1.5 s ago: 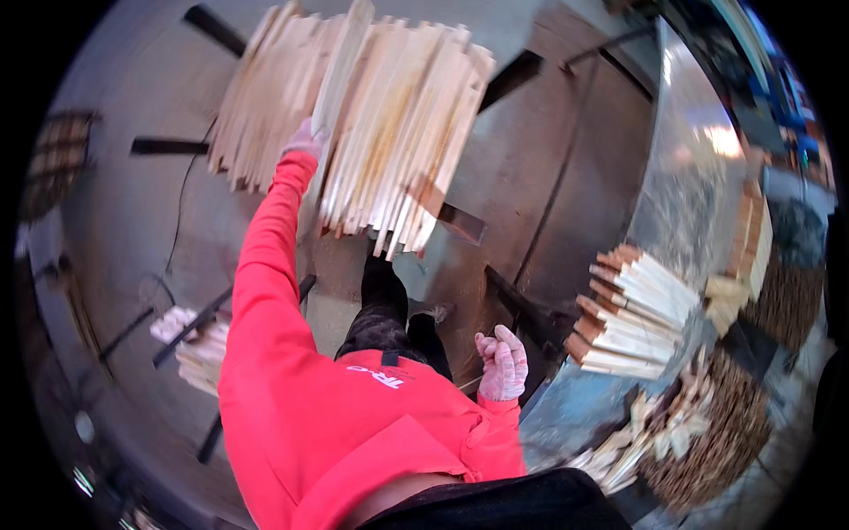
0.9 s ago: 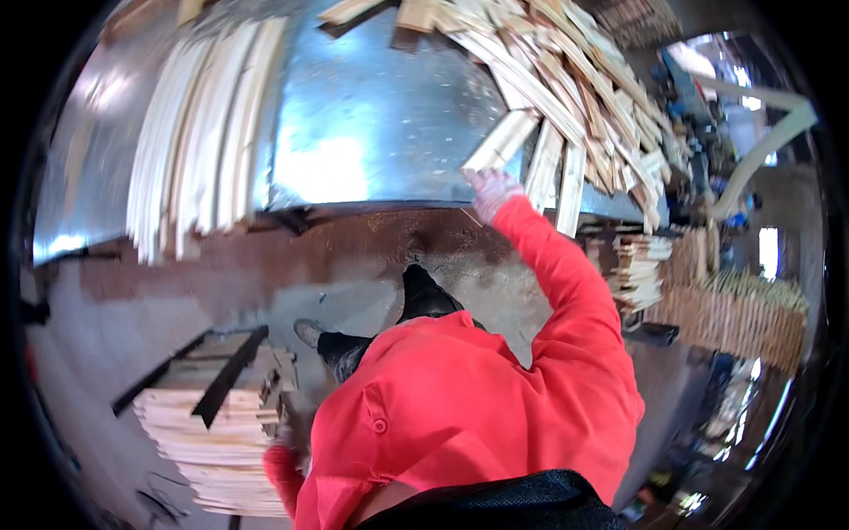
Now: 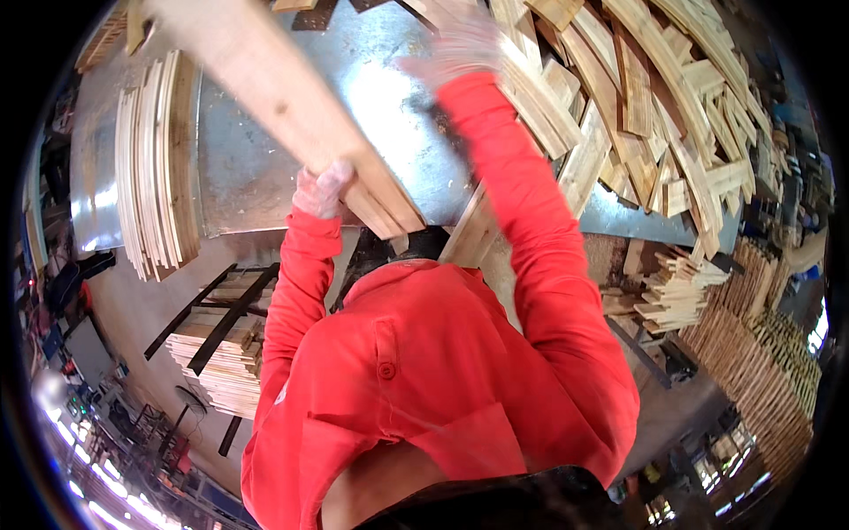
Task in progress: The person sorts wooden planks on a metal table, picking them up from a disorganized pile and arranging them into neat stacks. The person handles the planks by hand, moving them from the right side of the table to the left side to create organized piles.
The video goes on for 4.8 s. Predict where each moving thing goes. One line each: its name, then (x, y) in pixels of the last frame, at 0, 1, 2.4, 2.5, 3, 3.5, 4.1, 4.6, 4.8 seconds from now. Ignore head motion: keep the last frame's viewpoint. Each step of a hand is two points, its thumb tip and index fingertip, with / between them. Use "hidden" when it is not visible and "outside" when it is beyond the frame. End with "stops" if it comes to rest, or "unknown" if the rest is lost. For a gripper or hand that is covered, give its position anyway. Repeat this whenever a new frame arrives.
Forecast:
bundle of wooden planks: (292, 106) (329, 160) (231, 100) (207, 99) (281, 71) (280, 95) (273, 84) (263, 91) (268, 75)
long tan plank: hidden hidden hidden hidden hidden hidden outside (323, 67) (296, 62)
left hand: (346, 170)/(343, 153) (355, 172)/(359, 170) (286, 125)/(282, 125) (265, 129)/(261, 134) (294, 105)/(285, 101) (288, 115)/(274, 112) (300, 124)/(255, 119) (276, 135)/(240, 129) (283, 141)/(240, 126)
right hand: (402, 74)/(437, 31) (450, 141)/(514, 89) outside outside (287, 55)/(269, 41) outside (317, 20)/outside (305, 163)/(338, 104) (275, 156)/(301, 112)

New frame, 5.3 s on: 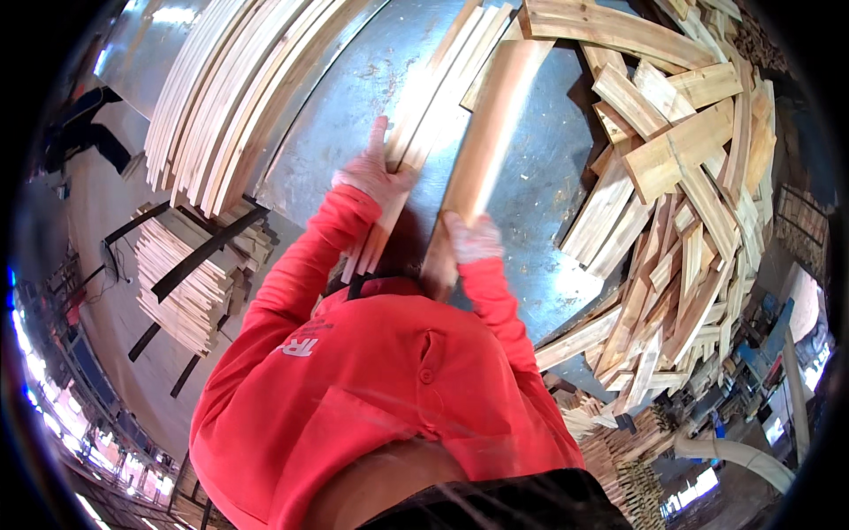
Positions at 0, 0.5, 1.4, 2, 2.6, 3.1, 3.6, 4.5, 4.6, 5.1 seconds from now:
bundle of wooden planks: (424, 119) (400, 108) (405, 87) (389, 132) (395, 144) (381, 162) (459, 150) (388, 118) (393, 116) (391, 125)
wide tan plank: (488, 73) (530, 40) (577, 74) (547, 100) hidden hidden hidden hidden hidden hidden
small bunch of pale planks: hidden hidden hidden hidden (347, 125) (233, 182) (168, 270) hidden hidden hidden
left hand: (416, 178)/(378, 127) (391, 184)/(342, 124) (384, 191)/(345, 139) (389, 191)/(341, 137) (335, 150)/(338, 146) (240, 273)/(238, 253) (193, 288)/(197, 292) (391, 198)/(343, 138) (393, 192)/(343, 133) (364, 158)/(365, 131)
right hand: (449, 214)/(461, 216) (503, 60)/(540, 68) (535, 107)/(542, 122) (491, 123)/(535, 109) (433, 147)/(440, 124) (371, 164)/(439, 123) (432, 155)/(499, 141) (401, 189)/(404, 157) (406, 180)/(408, 152) (442, 151)/(405, 136)

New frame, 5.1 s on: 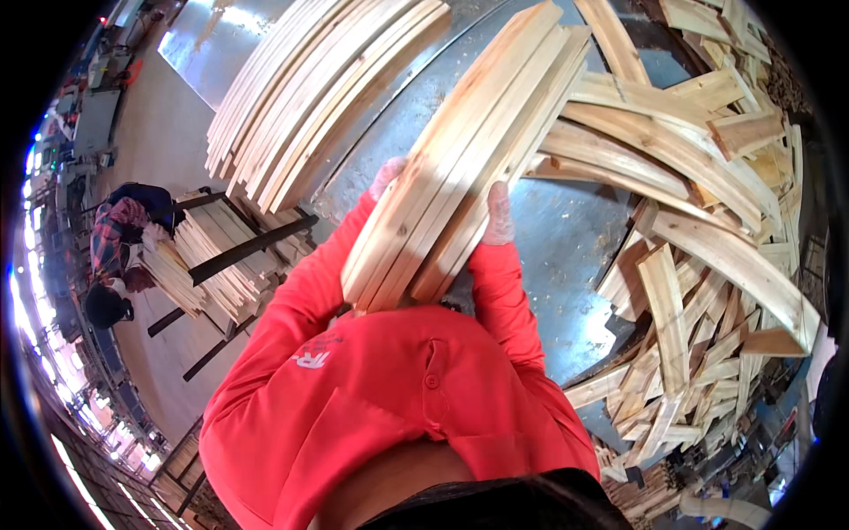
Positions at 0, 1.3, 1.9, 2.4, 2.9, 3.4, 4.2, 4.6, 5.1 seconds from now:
bundle of wooden planks: (458, 152) (279, 64) hidden hidden hidden hidden hidden hidden hidden
fanned bundle of planks: hidden hidden (612, 72) (562, 171) (467, 148) (455, 146) (453, 104) (417, 87) (438, 126)
long pale plank: hidden (682, 89) (688, 152) (651, 255) hidden hidden hidden hidden hidden
bundle of golden planks: hidden hidden hidden hidden hidden hidden (642, 107) (529, 171) (544, 198)
left hand: (425, 180)/(427, 156) (211, 46)/(206, 45) (578, 40)/(558, 18) (466, 221)/(481, 212) (418, 217)/(427, 206) (417, 217)/(427, 208) (414, 193)/(418, 191) (373, 187)/(359, 167) (375, 199)/(354, 156)
right hand: (499, 185)/(465, 166) (342, 106)/(399, 94) (615, 199)/(672, 211) (566, 280)/(600, 257) (544, 201)/(604, 227) (580, 123)/(611, 155) (582, 103)/(634, 144) (479, 257)/(531, 265) (492, 255)/(540, 256)

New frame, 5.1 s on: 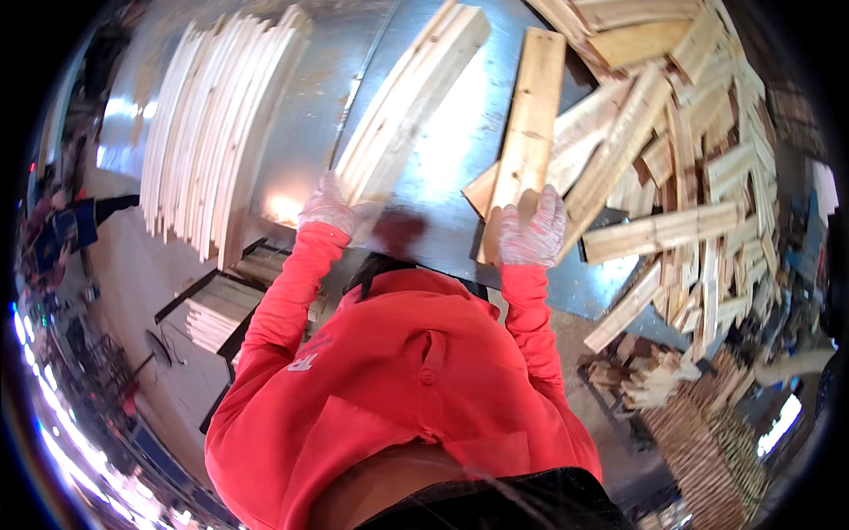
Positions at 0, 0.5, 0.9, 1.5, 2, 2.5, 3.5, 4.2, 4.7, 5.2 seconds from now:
fanned bundle of planks: (405, 113) (346, 128) (261, 139) (287, 124) hidden hidden hidden hidden hidden hidden
bundle of golden planks: (527, 139) (519, 136) (519, 136) (478, 145) (406, 138) (425, 147) (498, 118) (467, 130) (481, 138) (404, 116)
narrow wooden plank: (613, 159) (613, 159) (613, 159) (613, 159) (578, 87) hidden hidden hidden hidden hidden
yellowish wooden plank: (639, 44) (639, 44) (639, 44) (639, 44) (639, 44) (639, 44) (639, 44) (585, 90) hidden hidden
left hand: (374, 204)/(335, 175) (319, 192)/(338, 196) (269, 211)/(234, 179) (440, 191)/(439, 162) (402, 169)/(392, 162) (426, 149)/(417, 150) (506, 171)/(462, 147) (463, 169)/(454, 155) (473, 151)/(461, 145) (416, 152)/(363, 121)
right hand: (503, 208)/(546, 191) (322, 175)/(371, 121) (328, 161)/(353, 116) (547, 163)/(586, 141) (611, 166)/(624, 152) (607, 138)/(622, 136) (511, 107)/(512, 121) (529, 185)/(566, 154) (479, 177)/(517, 136) (414, 196)/(402, 180)

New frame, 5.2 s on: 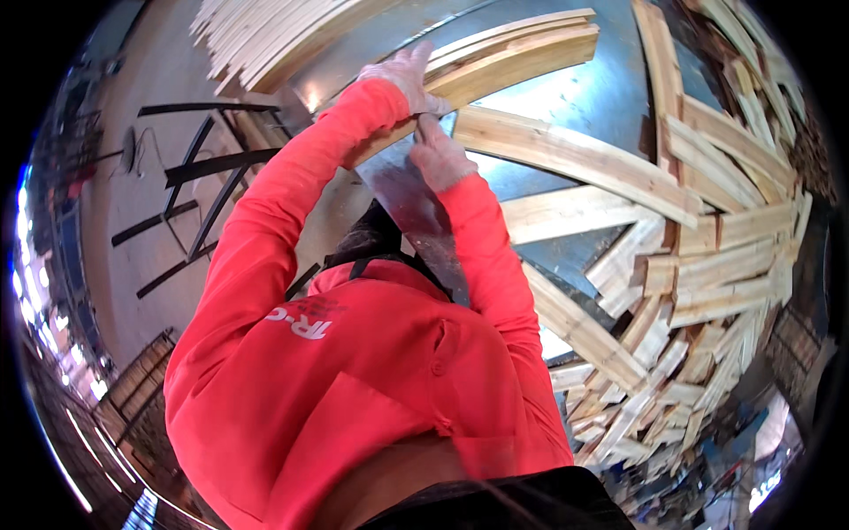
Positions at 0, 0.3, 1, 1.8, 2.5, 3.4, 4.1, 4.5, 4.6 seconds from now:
bundle of golden planks: (464, 73) (431, 93) (186, 194) (217, 156) stops
bundle of pale planks: (577, 156) (577, 156) (577, 156) (562, 162) (446, 22) (529, 68) (525, 81) (526, 67) (525, 68)
light wooden plank: (577, 212) (577, 212) (577, 212) (577, 212) (580, 138) hidden hidden hidden hidden
knotted tan plank: hidden hidden hidden hidden hidden (662, 85) (662, 85) (655, 84) (622, 117)
left hand: (451, 104)/(426, 50) (395, 135)/(374, 89) (183, 189)/(172, 202) (176, 177)/(172, 176) (384, 148)/(376, 120) (485, 112)/(495, 102) (480, 161)/(459, 110) (463, 152)/(444, 100) (473, 143)/(451, 92)
right hand: (421, 143)/(422, 123) (491, 178)/(480, 163) (331, 155)/(339, 141) (534, 174)/(533, 127) (583, 149)/(590, 129) (703, 183)/(705, 194) (498, 148)/(506, 142) (636, 145)/(662, 142) (612, 148)/(626, 152)

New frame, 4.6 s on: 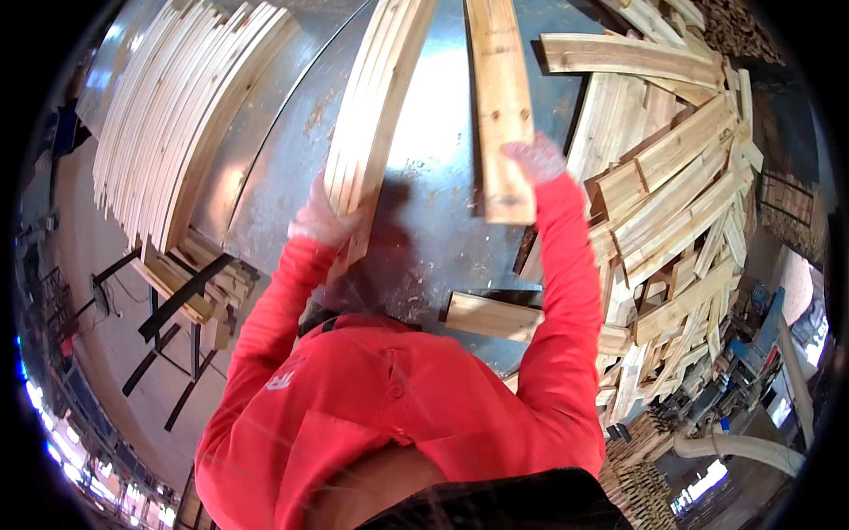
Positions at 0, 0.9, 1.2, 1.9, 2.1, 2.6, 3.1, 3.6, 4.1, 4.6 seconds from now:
bundle of pale planks: (371, 119) (388, 116) (388, 148) (377, 175) (378, 177) (375, 194) (288, 178) (208, 119) (195, 124) (183, 114)
knotted tan plank: (501, 106) (407, 128) hidden hidden hidden hidden hidden hidden hidden hidden
pinkish wooden plank: (584, 146) (584, 146) (582, 202) hidden hidden hidden hidden hidden hidden hidden
left hand: (360, 212)/(323, 169) (380, 213)/(331, 158) (383, 211)/(335, 155) (377, 234)/(333, 176) (378, 232)/(335, 175) (382, 237)/(338, 177) (300, 201)/(296, 165) (214, 149)/(227, 125) (165, 129)/(168, 120) (158, 133)/(160, 127)
right hand: (501, 145)/(522, 136) (411, 235)/(423, 220) (542, 227)/(595, 228) (536, 236)/(574, 234) (540, 227)/(553, 218) (393, 264)/(397, 244) (300, 218)/(331, 163) (220, 143)/(247, 120) (205, 146)/(266, 122) (218, 133)/(272, 92)

